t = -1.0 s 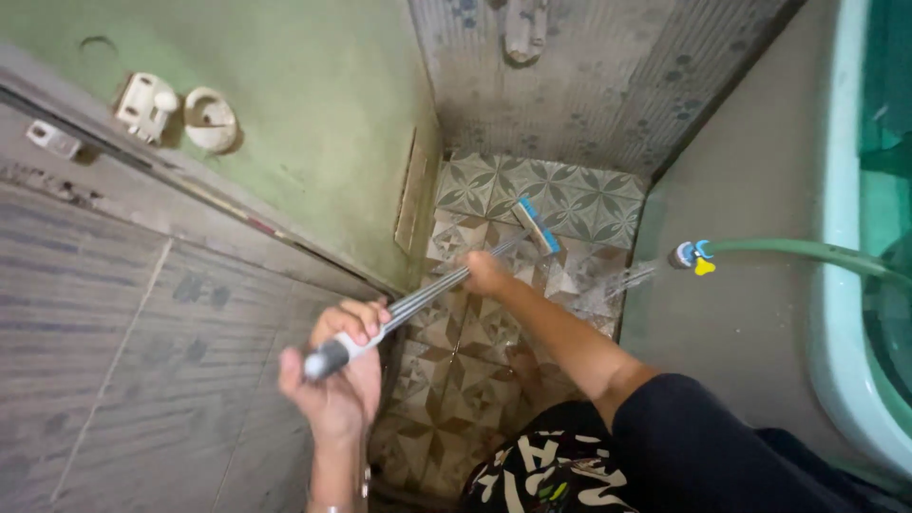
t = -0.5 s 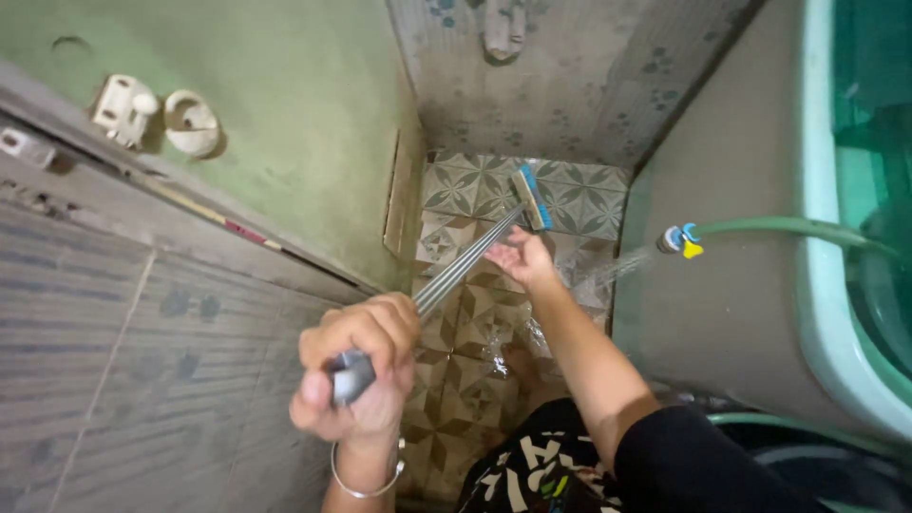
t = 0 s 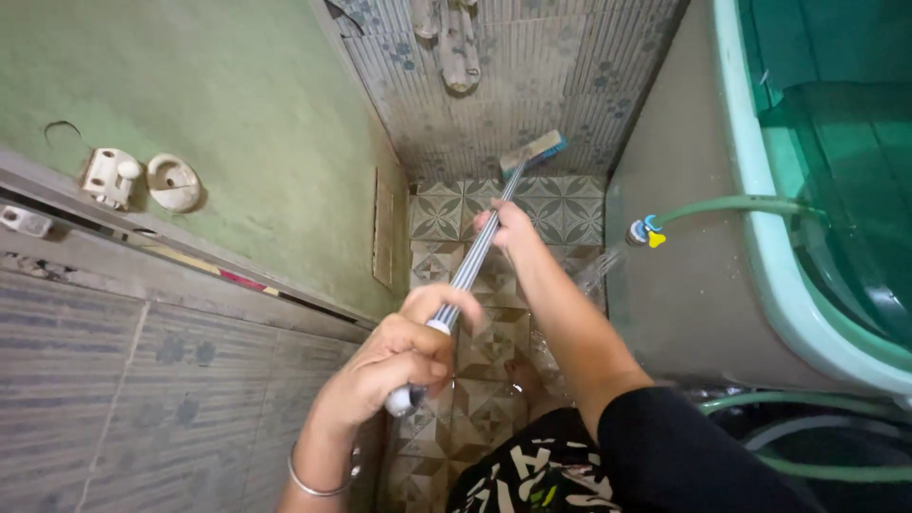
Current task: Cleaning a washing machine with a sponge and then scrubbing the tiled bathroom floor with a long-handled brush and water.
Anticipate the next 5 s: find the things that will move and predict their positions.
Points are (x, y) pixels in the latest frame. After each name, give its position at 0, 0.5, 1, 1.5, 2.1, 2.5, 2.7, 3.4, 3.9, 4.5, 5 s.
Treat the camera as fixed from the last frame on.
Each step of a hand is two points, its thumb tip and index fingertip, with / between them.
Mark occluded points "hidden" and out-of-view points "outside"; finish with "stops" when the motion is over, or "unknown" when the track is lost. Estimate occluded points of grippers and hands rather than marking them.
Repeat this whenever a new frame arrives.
long-handled scrub brush with blue bristles: (476, 254) (464, 288) (476, 254) (613, 202) (753, 95) (733, 93) (669, 94) (552, 104) (540, 94) (527, 92) (527, 80)
green water hose with nozzle: (722, 204) (722, 204) (722, 204) (722, 204) (722, 204) outside outside (848, 33) (853, 25) (895, 5) outside
left hand: (433, 378)/(433, 388) (421, 450)/(416, 362) outside/(447, 503) (734, 220)/(699, 234) (792, 66)/(760, 96) outside/(711, 42) outside outside/(502, 26) outside/(479, 5) outside outside
right hand: (492, 199)/(486, 210) (462, 236)/(466, 242) (479, 178)/(483, 199) (585, 159)/(584, 162) (706, 225)/(686, 208) (713, 222)/(698, 209) (662, 173)/(646, 154) (642, 81)/(628, 70) (639, 99)/(624, 82) (649, 96)/(645, 67) (646, 104)/(635, 78)

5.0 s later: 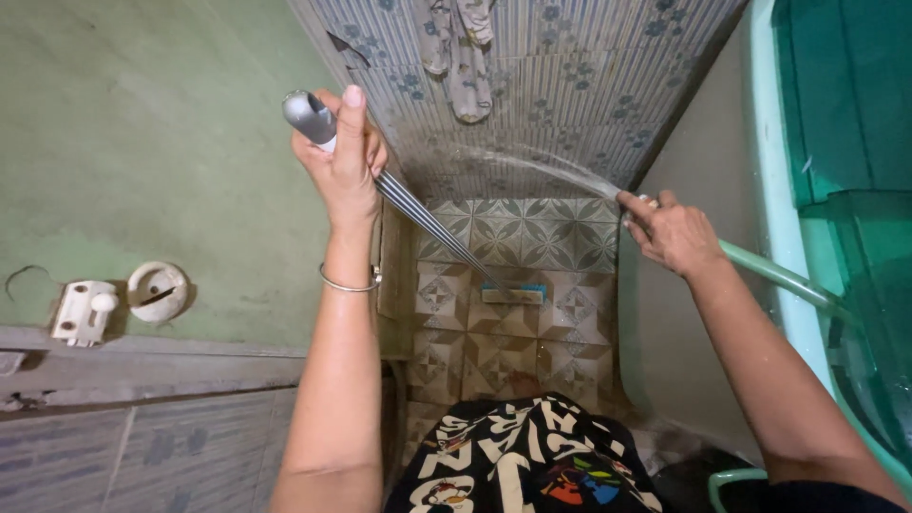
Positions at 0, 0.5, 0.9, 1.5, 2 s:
long-handled scrub brush with blue bristles: (418, 212) (422, 209) (427, 211) (424, 218) (445, 224)
green water hose with nozzle: (741, 256) (756, 250) (745, 252) (727, 255) (717, 255)
left hand: (353, 94)/(343, 118) (352, 95)/(344, 114) (360, 95)/(347, 111) (361, 104)/(348, 126) (411, 104)/(398, 127)
right hand: (628, 224)/(621, 194) (639, 210)/(637, 175) (647, 210)/(636, 182) (648, 216)/(639, 209) (632, 254)/(639, 233)

